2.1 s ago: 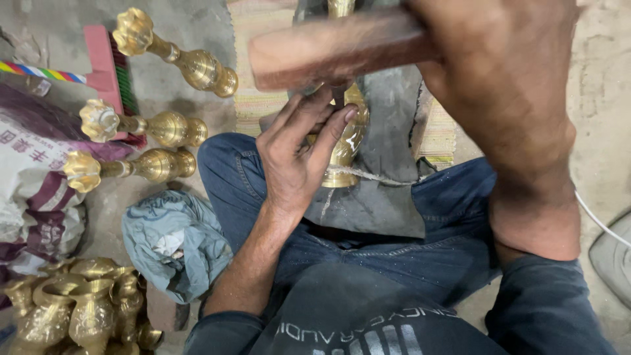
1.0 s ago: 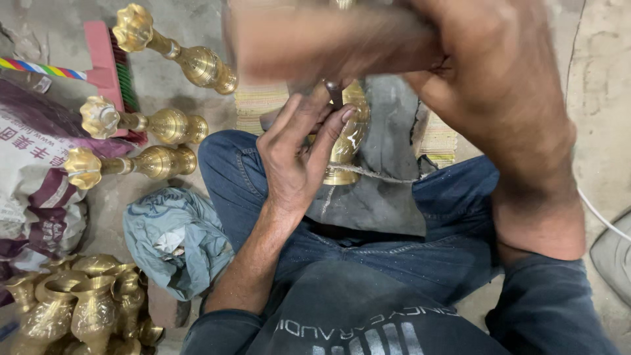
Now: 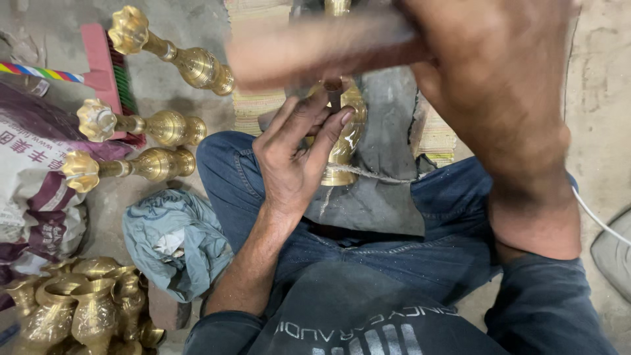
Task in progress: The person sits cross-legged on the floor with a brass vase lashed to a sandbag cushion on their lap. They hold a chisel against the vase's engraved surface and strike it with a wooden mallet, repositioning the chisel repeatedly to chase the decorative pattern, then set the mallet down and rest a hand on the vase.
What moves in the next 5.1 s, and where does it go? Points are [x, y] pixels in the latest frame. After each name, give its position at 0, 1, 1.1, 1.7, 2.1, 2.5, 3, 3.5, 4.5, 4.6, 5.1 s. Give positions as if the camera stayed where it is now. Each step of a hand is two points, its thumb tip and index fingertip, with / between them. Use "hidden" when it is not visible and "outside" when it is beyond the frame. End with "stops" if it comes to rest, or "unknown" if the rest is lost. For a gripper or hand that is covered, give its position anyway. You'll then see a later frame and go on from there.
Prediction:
wooden mallet: [370, 41] [374, 52] [380, 23] [356, 56] [386, 23] [411, 35] [390, 62] [389, 54] [372, 69] [372, 67] [371, 73]
metal chisel: [334, 97] [335, 102] [335, 97] [304, 117] [337, 100] [340, 95] [342, 108] [340, 105] [339, 114] stops
engraved brass vase: [351, 101] [351, 101] [351, 101] [335, 98] [348, 124] stops
left hand: [345, 117]/[328, 87] [345, 121]/[328, 98] [344, 119]/[327, 96] [328, 123]/[309, 99] [346, 120]/[332, 93] [349, 122]/[337, 99] [349, 127]/[335, 105] [346, 125]/[329, 97] [347, 129]/[332, 105] [346, 130]/[332, 106] [345, 132]/[332, 110]
right hand: [427, 58]/[417, 19] [429, 47]/[421, 19] [413, 53]/[416, 15] [351, 111]/[369, 45] [390, 64]/[410, 13] [450, 55]/[459, 25] [429, 73]/[446, 37] [444, 64]/[434, 30] [423, 79]/[417, 43] [424, 81]/[420, 51] [416, 82]/[414, 51]

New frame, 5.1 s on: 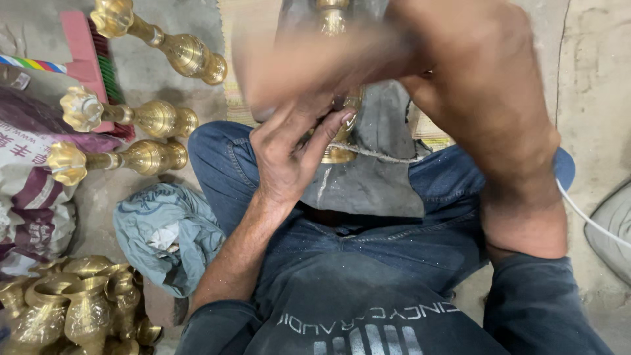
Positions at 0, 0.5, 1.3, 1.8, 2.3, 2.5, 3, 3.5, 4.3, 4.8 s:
wooden mallet: [370, 54] [372, 59] [369, 61] [369, 68] [363, 78] [363, 77] [357, 71] [354, 82] [354, 67] [355, 76]
metal chisel: [338, 103] [337, 106] hidden hidden hidden hidden hidden hidden [327, 116] hidden
left hand: [343, 117]/[329, 96] [343, 118]/[329, 95] [342, 122]/[333, 104] [338, 125]/[329, 108] [336, 125]/[328, 111] [333, 125]/[327, 110] [336, 128]/[330, 110] [333, 129]/[325, 112] [334, 129]/[327, 111] [332, 130]/[321, 112]
right hand: [414, 63]/[413, 30] [421, 60]/[419, 35] [424, 53]/[413, 43] [424, 63]/[421, 51] [416, 80]/[403, 56] [418, 72]/[404, 55] [401, 73]/[393, 50] [409, 75]/[400, 57] [392, 70]/[384, 42] [401, 72]/[393, 55]

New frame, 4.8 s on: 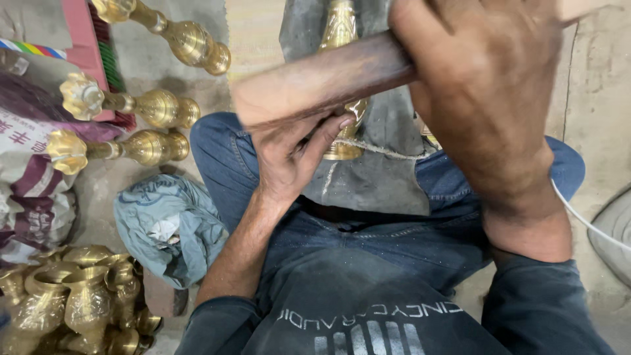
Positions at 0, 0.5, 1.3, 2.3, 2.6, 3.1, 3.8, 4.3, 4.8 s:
wooden mallet: [375, 65] [362, 79] [367, 68] [389, 70] [402, 63] [387, 57] [389, 49] [396, 56] [388, 63]
right hand: [423, 62]/[417, 42] [429, 75]/[418, 57] [389, 76]/[396, 34] [418, 60]/[433, 27] [450, 53]/[454, 32] [444, 50]/[434, 42] [449, 53]/[443, 40] [447, 48]/[452, 28] [427, 60]/[440, 32]

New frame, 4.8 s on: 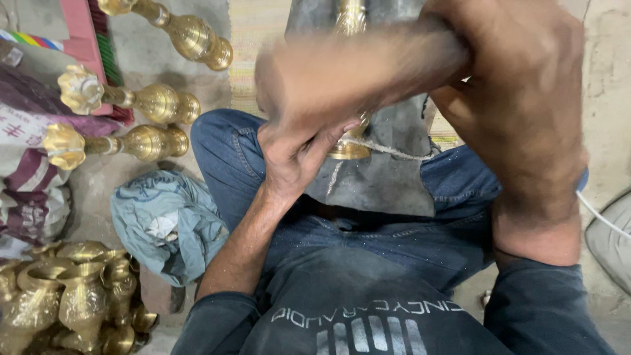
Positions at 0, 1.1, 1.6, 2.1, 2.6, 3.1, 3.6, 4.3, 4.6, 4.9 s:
wooden mallet: [404, 64] [404, 23] [409, 50] [404, 54] [405, 52] [396, 62] [404, 46] [411, 44] [406, 57] [414, 33]
left hand: [343, 125]/[339, 109] [345, 120]/[337, 95] [343, 121]/[337, 101] [347, 120]/[340, 99] [346, 121]/[337, 99] [345, 118]/[341, 100] [346, 120]/[336, 95] [345, 119]/[340, 98] [344, 120]/[337, 97] [344, 120]/[334, 100]
right hand: [444, 62]/[460, 35] [427, 51]/[440, 12] [457, 51]/[449, 45] [460, 45]/[450, 40] [448, 47]/[439, 38] [460, 59]/[449, 52] [457, 67]/[450, 57] [461, 67]/[453, 54] [459, 65]/[450, 50] [456, 61]/[444, 46]

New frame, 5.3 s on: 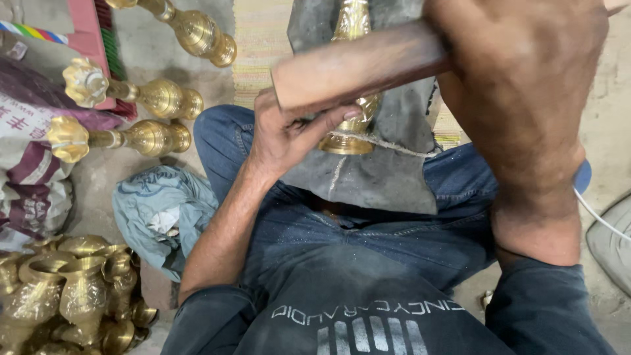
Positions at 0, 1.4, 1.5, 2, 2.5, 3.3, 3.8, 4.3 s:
wooden mallet: [406, 53] [397, 58] [404, 51] [391, 63] [398, 60] [380, 8] [380, 27] [373, 32]
metal chisel: hidden hidden hidden hidden hidden [348, 154] [439, 192] [315, 82]
engraved brass vase: [364, 103] [364, 103] [364, 103] [364, 103] [364, 103] [351, 52] [351, 55] [348, 65]
left hand: [349, 113]/[345, 91] [349, 114]/[347, 93] [348, 115]/[346, 91] [350, 114]/[352, 93] [343, 114]/[343, 98] [370, 145]/[370, 130] [409, 180]/[443, 172] [334, 99]/[313, 68]
right hand: [468, 56]/[457, 39] [462, 55]/[449, 34] [461, 56]/[445, 33] [457, 60]/[442, 36] [454, 44]/[441, 25] [356, 68]/[397, 8] [367, 78]/[384, 6] [354, 91]/[375, 3]

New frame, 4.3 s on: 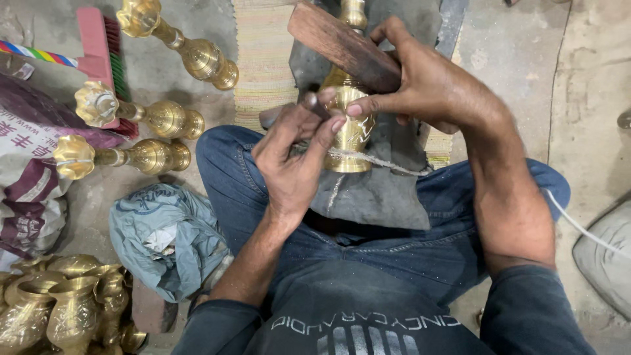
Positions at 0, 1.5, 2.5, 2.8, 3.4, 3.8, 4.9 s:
wooden mallet: [370, 65] [460, 39] [422, 41] [451, 43] [461, 40] [472, 41] [428, 57]
metal chisel: [318, 108] [368, 95] [370, 93] [371, 91] [373, 92] [373, 94] hidden
engraved brass vase: [348, 94] [347, 74] stops
left hand: [335, 123]/[317, 96] [364, 123]/[363, 91] [367, 117]/[365, 82] [364, 119]/[366, 85] [364, 120]/[366, 93] [363, 120]/[366, 97] [364, 117]/[371, 90]
right hand: [353, 116]/[371, 40] [444, 53]/[448, 29] [430, 57]/[441, 40] [420, 50]/[445, 51] [432, 55]/[437, 47] [454, 46]/[441, 25] [444, 31]/[450, 28]

